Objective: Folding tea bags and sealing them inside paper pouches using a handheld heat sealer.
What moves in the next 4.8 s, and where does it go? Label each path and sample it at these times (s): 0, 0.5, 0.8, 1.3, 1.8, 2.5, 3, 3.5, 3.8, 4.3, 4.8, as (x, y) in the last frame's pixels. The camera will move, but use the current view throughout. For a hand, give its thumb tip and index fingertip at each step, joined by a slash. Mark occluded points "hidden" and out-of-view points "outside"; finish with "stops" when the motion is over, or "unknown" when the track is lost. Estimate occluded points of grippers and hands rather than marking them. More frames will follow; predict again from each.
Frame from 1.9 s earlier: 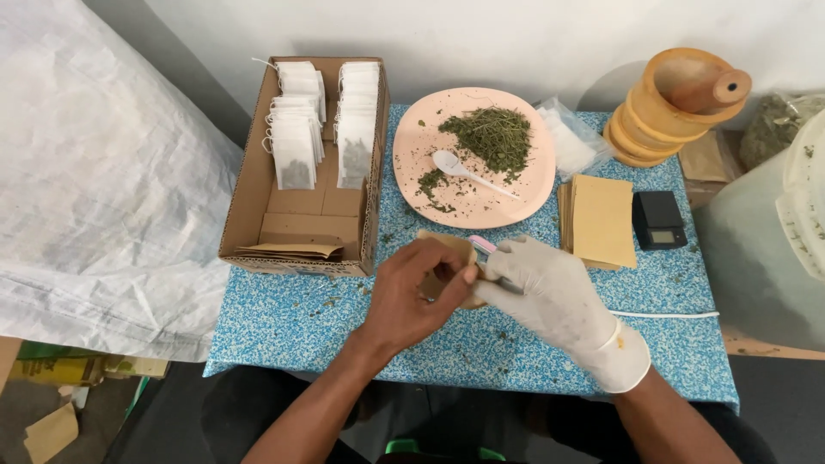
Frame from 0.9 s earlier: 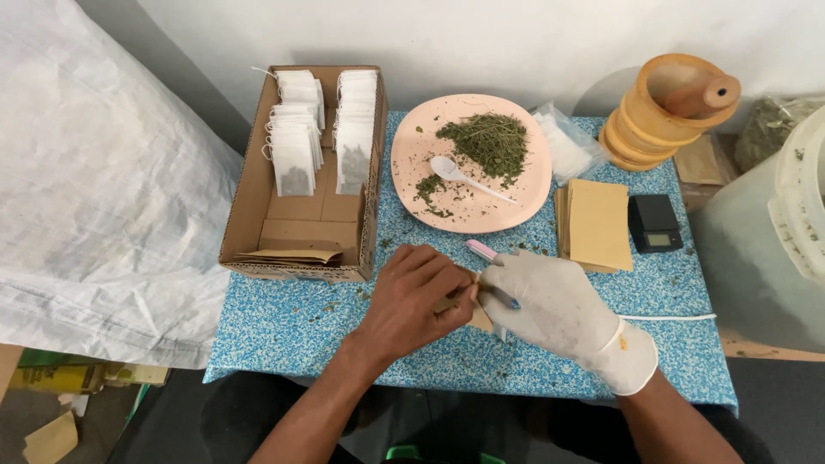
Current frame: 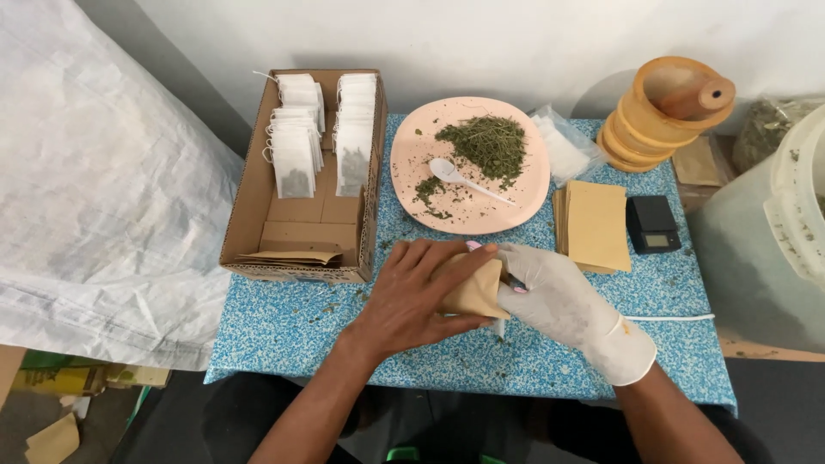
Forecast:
brown paper pouch: (472, 289) (476, 305) (477, 305) (462, 280) (470, 282) (471, 280) (464, 272) (456, 268) stops
white tea bag: (499, 327) (509, 297) (515, 278) (526, 244) (525, 257) (510, 249) (499, 246) (484, 251) (477, 251) (471, 256) hidden
left hand: (490, 318)/(494, 250) (495, 336)/(504, 263) (494, 335)/(503, 263) (487, 311)/(470, 236) (500, 318)/(476, 243) (503, 318)/(471, 235) (496, 305)/(459, 230) (489, 292)/(451, 230) (484, 285)/(449, 232) (481, 280)/(447, 235) (479, 283)/(461, 243)
right hand: (490, 280)/(472, 268) (477, 307)/(468, 293) (462, 303)/(456, 284) (533, 249)/(527, 246) (542, 257)/(527, 249) (520, 262)/(510, 249) (518, 255)/(502, 247) (484, 266)/(483, 245) (485, 268)/(479, 254) (482, 276)/(467, 253) (468, 275)/(455, 272)

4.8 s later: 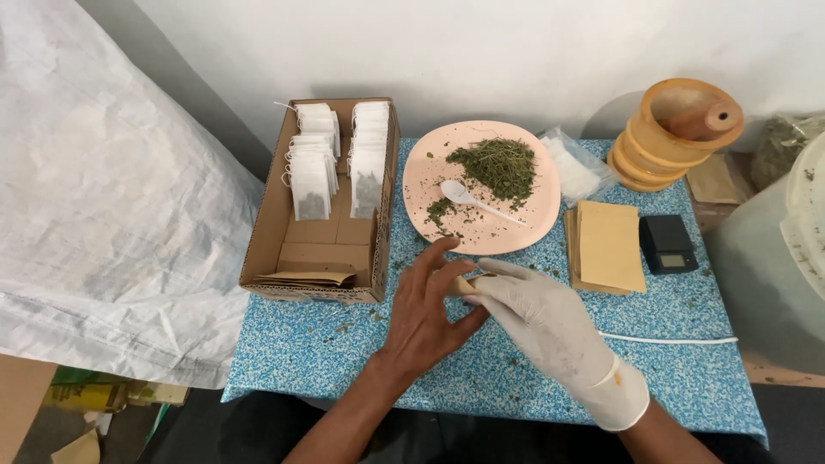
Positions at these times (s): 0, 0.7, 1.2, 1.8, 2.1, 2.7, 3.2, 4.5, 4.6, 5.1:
brown paper pouch: (462, 286) (460, 309) (463, 316) (467, 317) (468, 315) (467, 312) (470, 308) (454, 286) stops
left hand: (488, 303)/(469, 264) (453, 330)/(479, 267) (461, 332)/(486, 278) (457, 330)/(484, 277) (459, 328)/(486, 276) (456, 324)/(482, 270) (449, 319)/(483, 266) (473, 318)/(478, 242) (465, 315)/(472, 235) (454, 290)/(463, 244)
right hand: (477, 295)/(464, 292) (489, 316)/(476, 326) (481, 342)/(482, 332) (489, 326)/(488, 331) (484, 339)/(499, 328) (470, 334)/(460, 286) (479, 328)/(497, 317) (503, 310)/(515, 230) (503, 311)/(498, 264) (482, 303)/(496, 282)

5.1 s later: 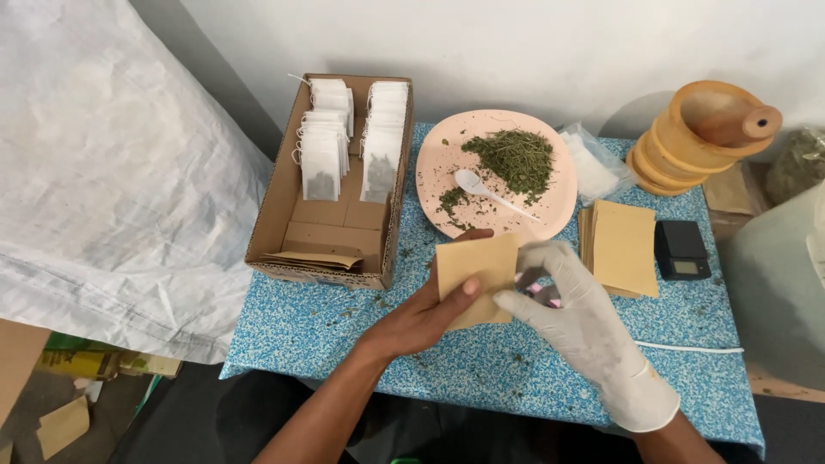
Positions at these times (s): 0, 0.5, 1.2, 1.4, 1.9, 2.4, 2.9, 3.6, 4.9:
brown paper pouch: (477, 280) (489, 270) (495, 292) (492, 289) (492, 300) (489, 299) (486, 309) (487, 321) (486, 312)
left hand: (475, 282)/(483, 234) (483, 286)/(493, 263) (486, 301)/(500, 284) (483, 295)/(494, 293) (478, 299)/(479, 301) (467, 287)/(469, 293) (467, 285)/(461, 302) (474, 290)/(476, 301) (457, 267)/(468, 264)
right hand: (499, 297)/(515, 277) (494, 301)/(485, 264) (493, 309)/(483, 287) (491, 307)/(480, 289) (489, 307)/(478, 280) (490, 306)/(477, 281) (491, 304)/(477, 280) (499, 301)/(487, 263) (505, 280)/(496, 269)

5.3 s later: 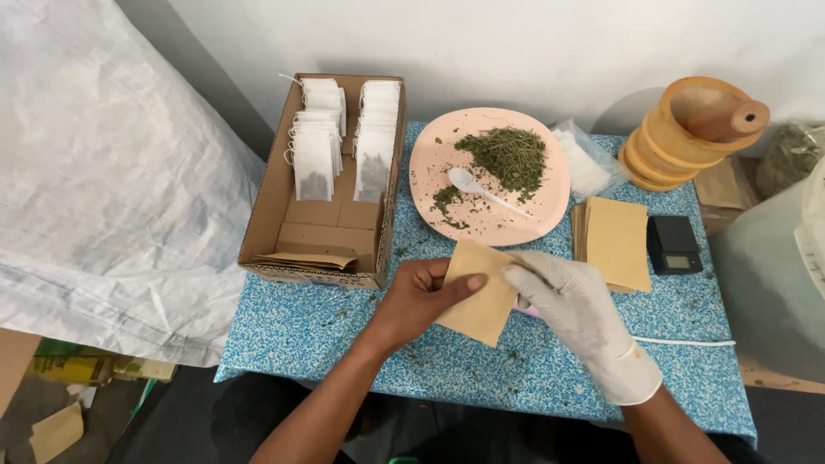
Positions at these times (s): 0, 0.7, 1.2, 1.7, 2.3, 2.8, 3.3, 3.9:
brown paper pouch: (477, 291) (464, 269) (459, 265) (483, 291) (492, 302) stops
pink handheld heat sealer: (527, 305) (523, 292) (553, 272) (545, 277) (526, 276) stops
left hand: (482, 282)/(486, 280) (459, 260)/(467, 268) (454, 258)/(463, 244) (477, 284)/(485, 281) (485, 294)/(497, 281) (488, 293)/(494, 293) (489, 294)/(497, 288) (487, 294)/(493, 295)
right hand: (506, 273)/(499, 256) (508, 318)/(530, 271) (556, 305)/(554, 281) (550, 308)/(537, 249) (531, 306)/(522, 252) (530, 303)/(514, 259) stops

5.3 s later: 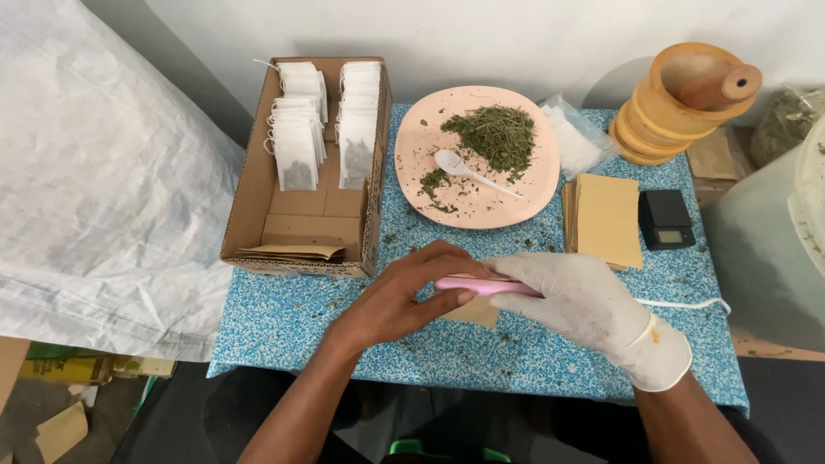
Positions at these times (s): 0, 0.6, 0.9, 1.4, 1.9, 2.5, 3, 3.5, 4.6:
brown paper pouch: (474, 304) (477, 300) (475, 277) (466, 272) (474, 271) (467, 272) (457, 274) (458, 271) (469, 267)
pink handheld heat sealer: (490, 284) (492, 283) (488, 275) (484, 267) (483, 266) (482, 266) (479, 269) (481, 267) (485, 261)
left hand: (470, 293)/(490, 274) (468, 291)/(494, 277) (467, 288)/(487, 280) (458, 281)/(477, 277) (460, 277)/(468, 277) (461, 277)/(455, 276) (450, 286)/(489, 282) (453, 278)/(480, 281) (448, 271)/(449, 267)
right hand: (496, 298)/(481, 270) (491, 292)/(478, 265) (490, 289)/(476, 259) (493, 277)/(478, 251) (489, 278)/(478, 252) (491, 276)/(482, 253) (487, 280)/(477, 256) (491, 276)/(476, 251) (497, 272)/(485, 249)

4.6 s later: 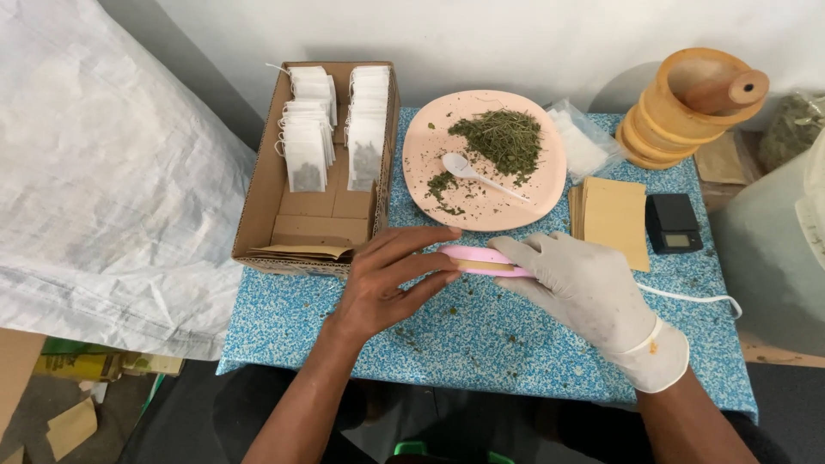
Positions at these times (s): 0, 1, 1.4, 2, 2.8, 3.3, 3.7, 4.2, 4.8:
brown paper pouch: (477, 267) (463, 272) (465, 276) (464, 269) (457, 292) stops
left hand: (456, 271)/(457, 266) (455, 282)/(486, 281) (468, 288)/(505, 286) (469, 282)/(487, 277) (451, 277)/(457, 273) (451, 272)/(453, 276) (453, 270)/(459, 272) (452, 268)/(456, 273) (458, 274)/(458, 277)
right hand: (504, 273)/(492, 250) (496, 279)/(488, 259) (496, 281)/(496, 271) (496, 279)/(487, 254) (497, 286)/(484, 250) (496, 283)/(487, 250) (496, 286)/(487, 247) stops

